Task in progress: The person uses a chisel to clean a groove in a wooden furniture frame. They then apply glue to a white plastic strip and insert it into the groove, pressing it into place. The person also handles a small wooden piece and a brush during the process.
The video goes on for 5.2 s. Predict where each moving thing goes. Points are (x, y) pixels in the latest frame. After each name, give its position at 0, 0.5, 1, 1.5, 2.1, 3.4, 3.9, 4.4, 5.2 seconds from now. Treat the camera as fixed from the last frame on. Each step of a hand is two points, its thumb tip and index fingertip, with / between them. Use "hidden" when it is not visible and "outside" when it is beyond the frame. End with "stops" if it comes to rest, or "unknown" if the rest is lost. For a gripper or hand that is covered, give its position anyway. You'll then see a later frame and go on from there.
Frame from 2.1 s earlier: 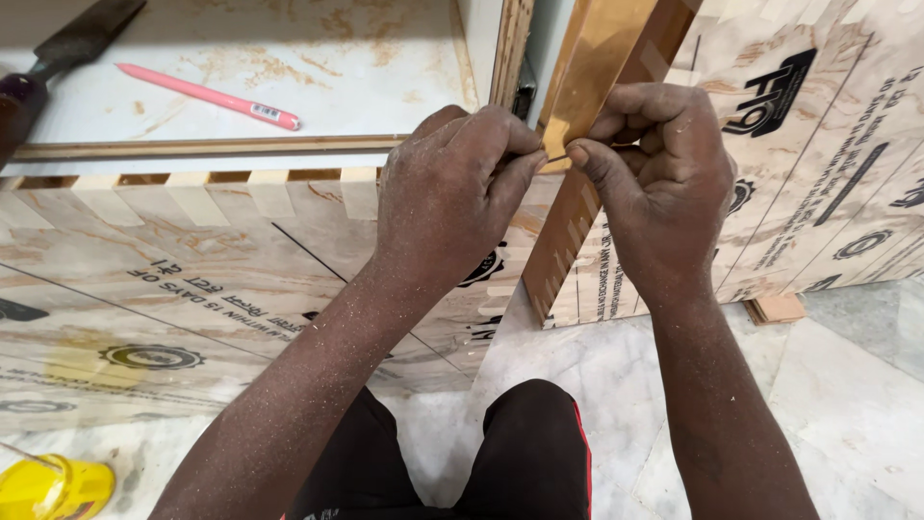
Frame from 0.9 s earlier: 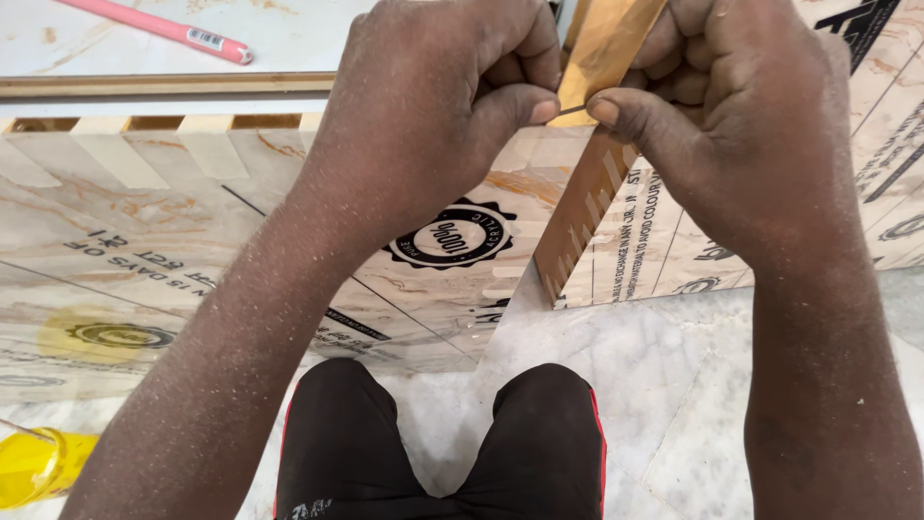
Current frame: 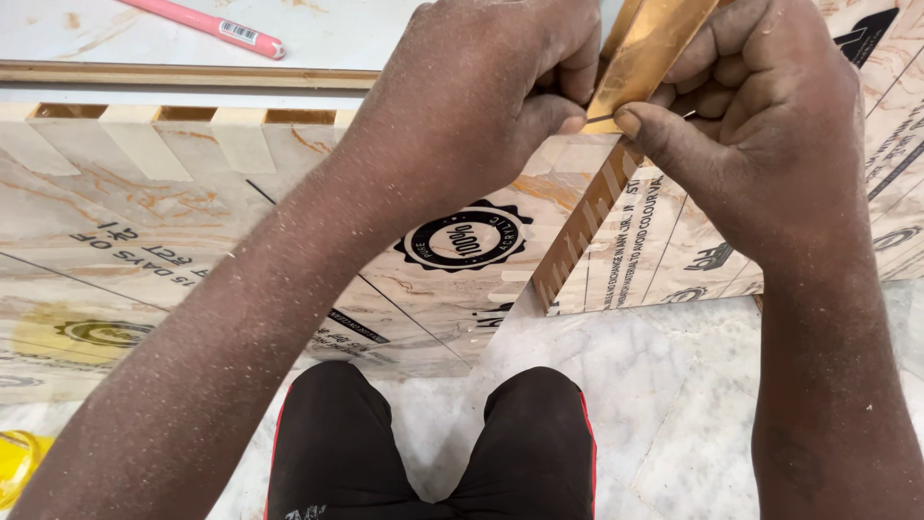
gold trim strip with white back: (650, 46) (648, 59) outside outside outside outside outside outside (614, 52)
left hand: (589, 106)/(558, 92) (594, 129)/(558, 113) (549, 122)/(526, 103) (520, 109)/(521, 98) (539, 132)/(515, 91) (655, 18)/outside unknown
right hand: (626, 100)/(675, 72) (629, 112)/(642, 71) (591, 124)/(623, 74) (579, 134)/(623, 70) (585, 141)/(617, 77) (589, 153)/(633, 107) (583, 146)/(632, 85) (578, 137)/(628, 77) (596, 118)/(621, 66)

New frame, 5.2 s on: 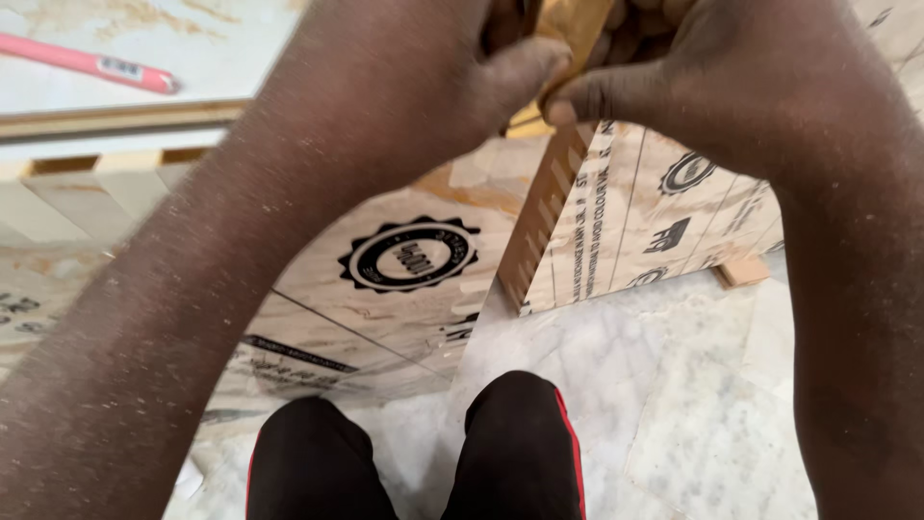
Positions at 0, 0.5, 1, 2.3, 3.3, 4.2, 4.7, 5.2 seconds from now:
gold trim strip with white back: (570, 32) (519, 60) (531, 59) outside (102, 490) (115, 489) (118, 490) (134, 512)
left hand: (541, 66)/(511, 45) (510, 42)/(469, 36) (511, 37)/(482, 34) (522, 78)/outside (128, 515)/(155, 446) (136, 510)/(154, 446) outside/(150, 447) outside/(165, 458)
right hand: (562, 94)/(578, 45) (543, 98)/(558, 64) (522, 97)/(553, 59) (529, 102)/(571, 104) outside outside/(253, 518) outside (240, 487)/(245, 490)

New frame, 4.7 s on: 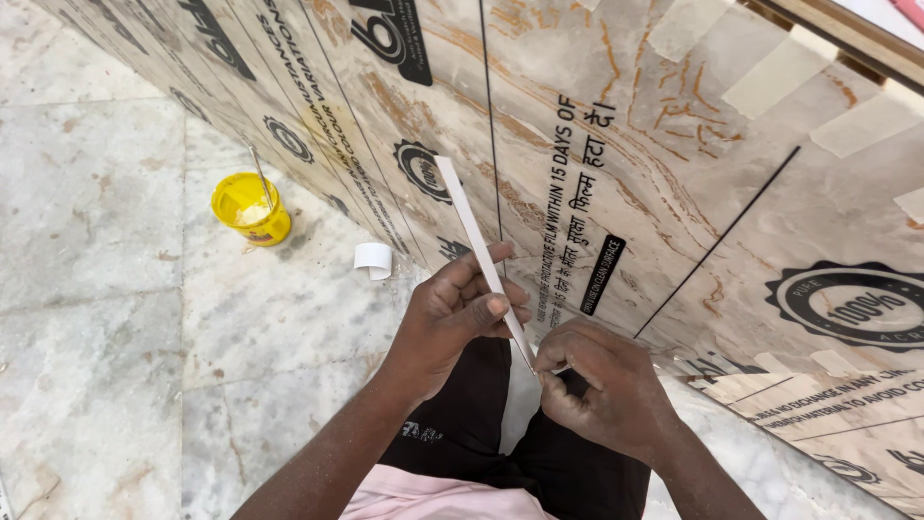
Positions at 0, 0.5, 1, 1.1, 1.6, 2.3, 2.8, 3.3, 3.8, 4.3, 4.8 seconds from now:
gold trim strip with white back: (485, 260) (481, 283) (435, 308) (418, 327) (154, 425) (224, 405) (233, 411) (241, 399) (282, 391) (308, 384) (379, 366)
white backing film: hidden (524, 375) (473, 306) (449, 280) (363, 251) (416, 365) stops
yellow glue tub: (251, 208) (251, 208) (251, 208) (251, 208) (251, 208) (251, 208) (308, 233) (399, 318) stops
left hand: (504, 300)/(508, 250) (484, 304)/(505, 265) (434, 333)/(458, 291) (417, 352)/(443, 313) (148, 463)/(170, 407) (241, 433)/(242, 393) (248, 446)/(251, 399) (262, 439)/(265, 394) (292, 433)/(294, 387) (315, 429)/(320, 389) (383, 395)/(387, 368)
right hand: (546, 379)/(549, 367) (556, 335)/(549, 339) (502, 289)/(506, 277) (480, 245)/(491, 239) (404, 209)/(409, 210) (338, 200)/(340, 205) (388, 229)/(388, 234) (479, 321)/(487, 325) (436, 330)/(436, 330) (446, 328)/(445, 326) (430, 329)/(434, 326)

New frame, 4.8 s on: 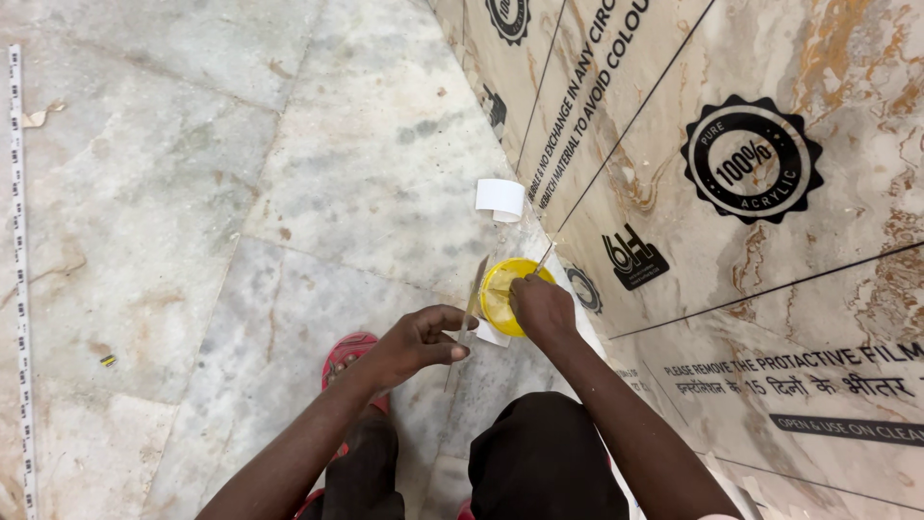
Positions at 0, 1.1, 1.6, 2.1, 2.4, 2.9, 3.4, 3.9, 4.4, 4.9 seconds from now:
gold trim strip with white back: (468, 318) (486, 306) (453, 278) (621, 373) (715, 429) outside outside outside outside outside
small gold and white glue spreader: (501, 293) (524, 287) (602, 309) (736, 330) (811, 387) outside outside outside outside outside
left hand: (462, 352)/(471, 322) (485, 345)/(490, 320) (440, 310)/(452, 272) (598, 424)/(614, 323) (690, 465)/(714, 367) outside/(812, 518) outside outside outside outside
right hand: (517, 296)/(521, 295) (544, 288)/(542, 283) (637, 320)/(629, 312) (818, 407)/(802, 364) (882, 484)/(888, 438) outside outside outside outside outside

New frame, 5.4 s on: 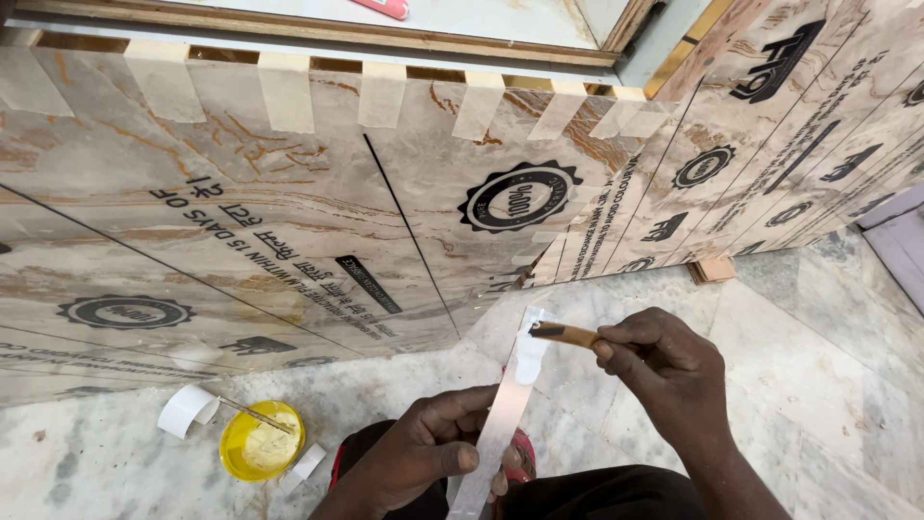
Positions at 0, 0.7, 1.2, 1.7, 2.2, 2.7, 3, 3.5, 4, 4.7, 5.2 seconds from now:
gold trim strip with white back: (502, 416) (503, 413) (515, 398) (518, 375) (516, 373) (511, 367) (507, 358) (515, 357) (518, 349) (516, 352) (511, 346)
small gold and white glue spreader: (569, 335) (587, 309) (584, 353) (564, 345) (546, 339) (563, 323) (549, 348) (555, 324) (552, 352) (537, 353) (574, 345)
left hand: (471, 449)/(515, 392) (465, 447)/(508, 391) (488, 422)/(520, 369) (496, 401)/(521, 349) (490, 402)/(521, 346) (484, 395)/(515, 346) (481, 387)/(509, 336) (490, 387)/(513, 339) (488, 382)/(513, 334) (488, 380)/(510, 343) (478, 375)/(507, 338)
right hand: (600, 352)/(602, 337) (618, 336)/(622, 325) (633, 373)/(603, 355) (588, 371)/(574, 347) (580, 355)/(556, 328) (580, 341)/(552, 319) (564, 372)/(557, 343) (588, 346)/(565, 327) (571, 378)/(565, 353) (577, 370)/(553, 356) (601, 369)/(585, 353)

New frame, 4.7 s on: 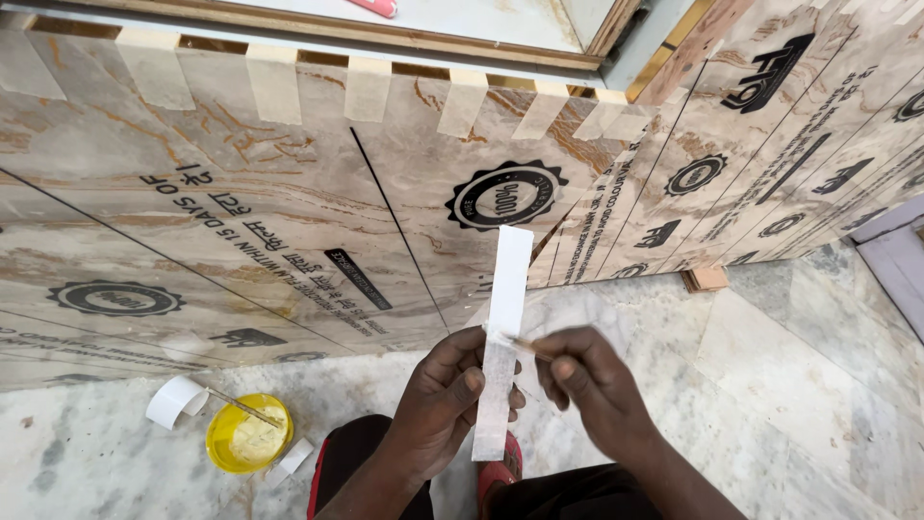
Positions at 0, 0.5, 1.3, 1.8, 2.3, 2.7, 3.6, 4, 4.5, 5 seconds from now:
gold trim strip with white back: (501, 344) (496, 337) (496, 339) (502, 342) (505, 329) (519, 314) (508, 330) (521, 353) (583, 385) (615, 381)
small gold and white glue spreader: (523, 345) (558, 339) (538, 319) (553, 267) (566, 337) (583, 351) (560, 365) (574, 360) (602, 397) (659, 383)
left hand: (473, 370)/(497, 336) (463, 364)/(494, 331) (462, 363)/(494, 329) (470, 370)/(497, 334) (485, 359)/(509, 328) (519, 351)/(536, 312) (474, 274)/(498, 255) (483, 285)/(518, 268) (545, 306)/(579, 295) (580, 307)/(601, 290)
right hand: (560, 362)/(538, 349) (584, 362)/(570, 347) (576, 340)/(559, 325) (583, 295)/(566, 281) (592, 363)/(550, 346) (575, 375)/(564, 368) (552, 384)/(551, 379) (599, 388)/(580, 354) (613, 426)/(615, 392) (698, 404)/(686, 373)

